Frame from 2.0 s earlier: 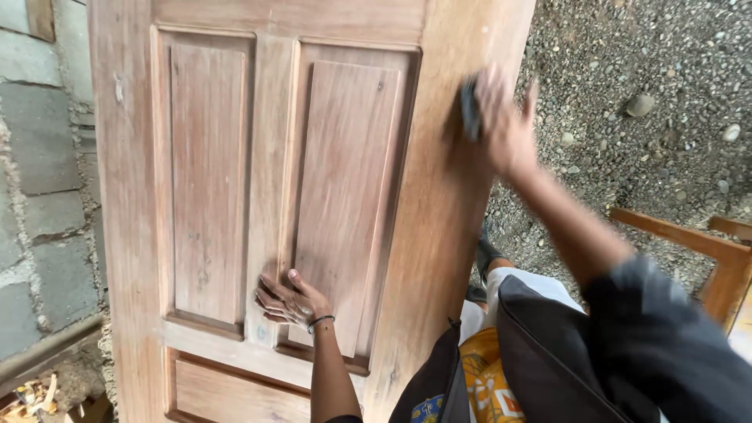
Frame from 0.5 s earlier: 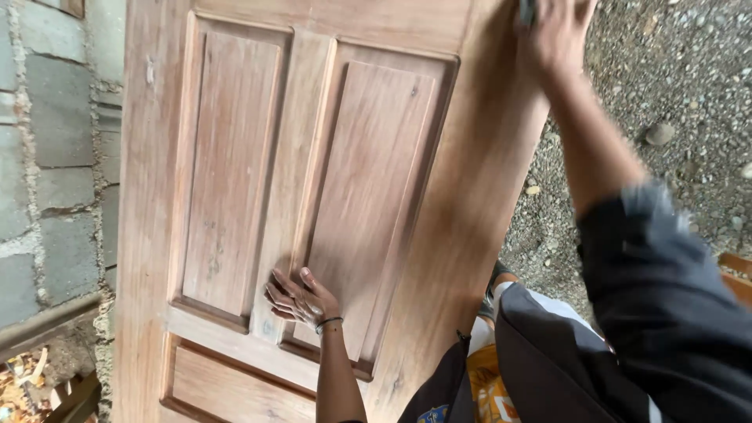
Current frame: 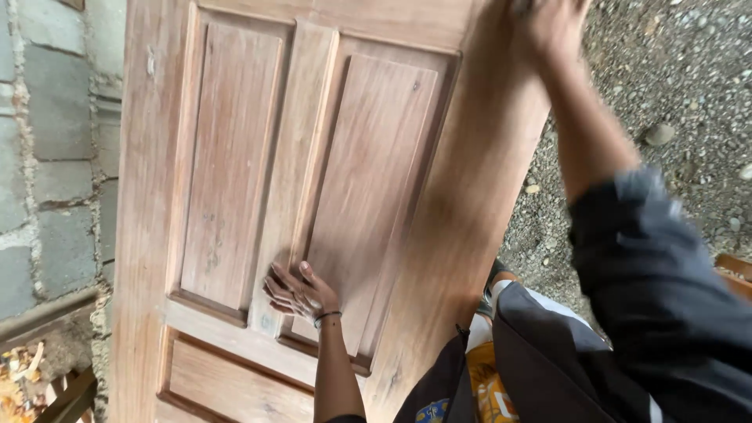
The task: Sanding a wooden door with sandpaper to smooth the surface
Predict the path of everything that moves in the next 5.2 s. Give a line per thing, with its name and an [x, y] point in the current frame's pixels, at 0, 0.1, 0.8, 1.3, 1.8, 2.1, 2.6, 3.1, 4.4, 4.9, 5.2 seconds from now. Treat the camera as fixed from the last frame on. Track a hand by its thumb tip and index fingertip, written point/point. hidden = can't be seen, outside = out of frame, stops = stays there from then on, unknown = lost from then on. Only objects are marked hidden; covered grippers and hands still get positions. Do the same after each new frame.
folded gray sandpaper: hidden [494, 80] [496, 45] [478, 56] [461, 58] outside [451, 20] [461, 14] outside outside [521, 68]

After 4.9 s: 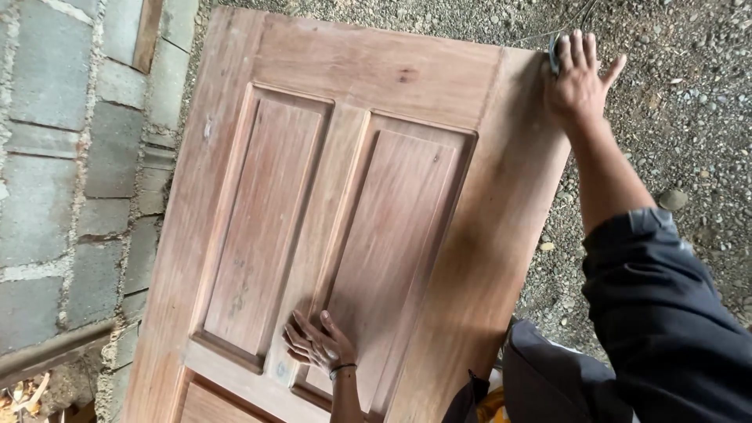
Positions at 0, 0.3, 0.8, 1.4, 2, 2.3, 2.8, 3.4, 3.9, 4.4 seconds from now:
folded gray sandpaper: [557, 53] [537, 150] [508, 188] [493, 164] [493, 85] [465, 217] [455, 230] [435, 286] [443, 285] [455, 258]
right hand: [546, 64]/[563, 36] [530, 153]/[545, 124] [502, 196]/[512, 165] [487, 175]/[495, 146] [488, 101]/[493, 69] [464, 218]/[469, 187] [450, 236]/[455, 206] [435, 289]/[437, 258] [446, 285]/[449, 254] [463, 264]/[462, 233]

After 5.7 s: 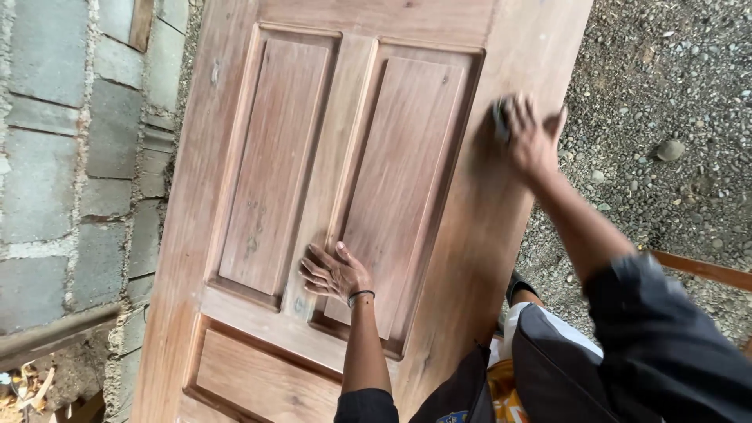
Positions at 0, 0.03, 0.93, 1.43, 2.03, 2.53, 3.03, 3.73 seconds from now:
folded gray sandpaper: [502, 119] [505, 100] [471, 188] [458, 214] [473, 199] [492, 213] [493, 240] [518, 151]
right hand: [515, 133]/[504, 102] [511, 119]/[507, 90] [474, 193]/[473, 168] [455, 225]/[454, 196] [472, 205]/[469, 178] [490, 221]/[491, 190] [488, 252]/[494, 219] [508, 173]/[519, 143]

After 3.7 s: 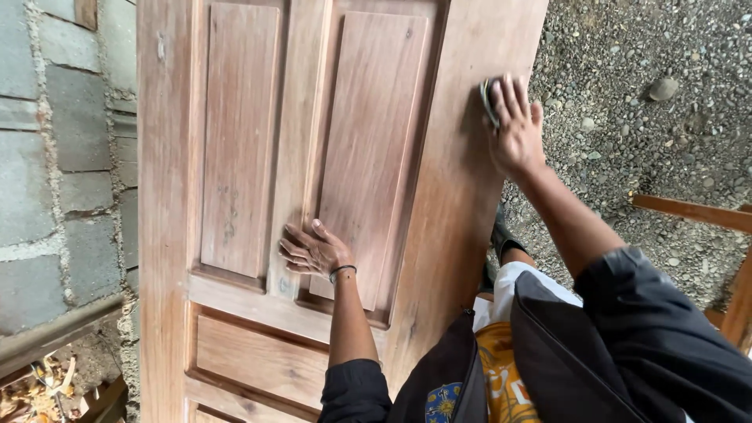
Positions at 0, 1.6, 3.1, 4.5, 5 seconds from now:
folded gray sandpaper: [491, 101] [505, 78] [434, 281] [509, 187] [489, 252]
left hand: [316, 221]/[286, 225] [371, 175]/[351, 169] [677, 205]/[678, 207] [687, 195]/[689, 188] [690, 206]/[692, 198]
right hand: [482, 126]/[492, 92] [522, 76]/[498, 51] [435, 260]/[430, 280] [510, 177]/[503, 200] [496, 242]/[486, 262]

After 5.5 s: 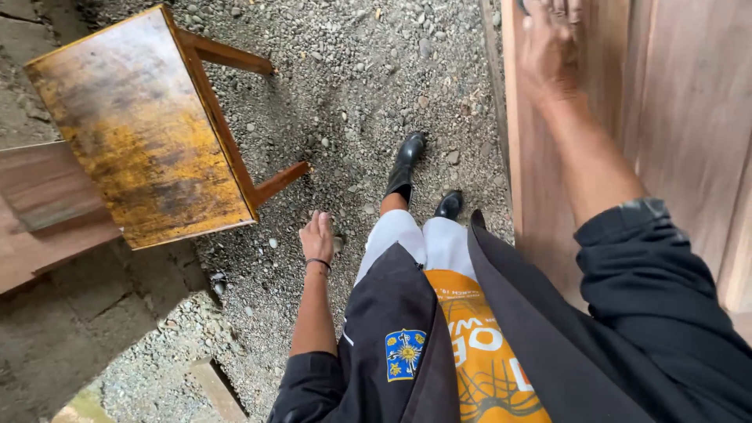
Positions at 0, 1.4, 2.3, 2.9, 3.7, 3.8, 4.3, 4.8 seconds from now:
folded gray sandpaper: [525, 5] [562, 131] [595, 241] [604, 188] outside outside outside outside
left hand: [322, 214]/[316, 212] [330, 202]/[322, 199] [351, 205]/[340, 201] [349, 156]/[338, 154] [333, 156]/[326, 157] [330, 153]/[322, 153] stops
right hand: [536, 20]/outside [575, 147]/[571, 117] [591, 256]/[596, 237] [599, 195]/[607, 178] outside outside outside outside

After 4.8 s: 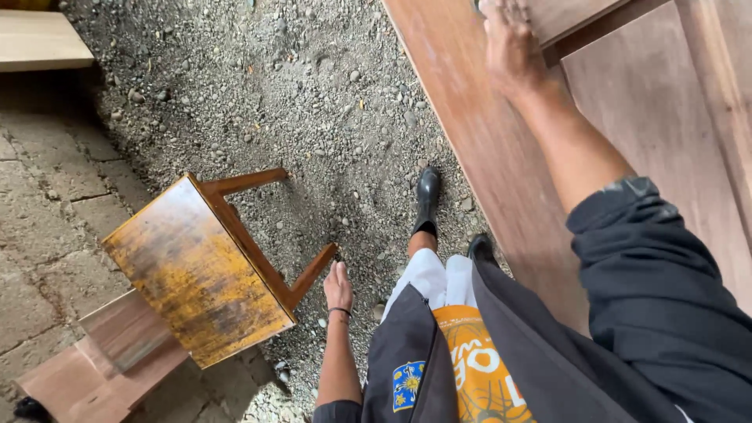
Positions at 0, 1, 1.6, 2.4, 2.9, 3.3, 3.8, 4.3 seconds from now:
folded gray sandpaper: [481, 5] [510, 137] [506, 147] [538, 2] [519, 118] [499, 129] [522, 206] [460, 131]
right hand: [491, 29]/[488, 1] [514, 147]/[509, 129] [507, 159]/[507, 136] [545, 33]/[543, 2] [527, 139]/[526, 110] [505, 142]/[497, 122] [519, 217]/[511, 197] [467, 140]/[458, 115]

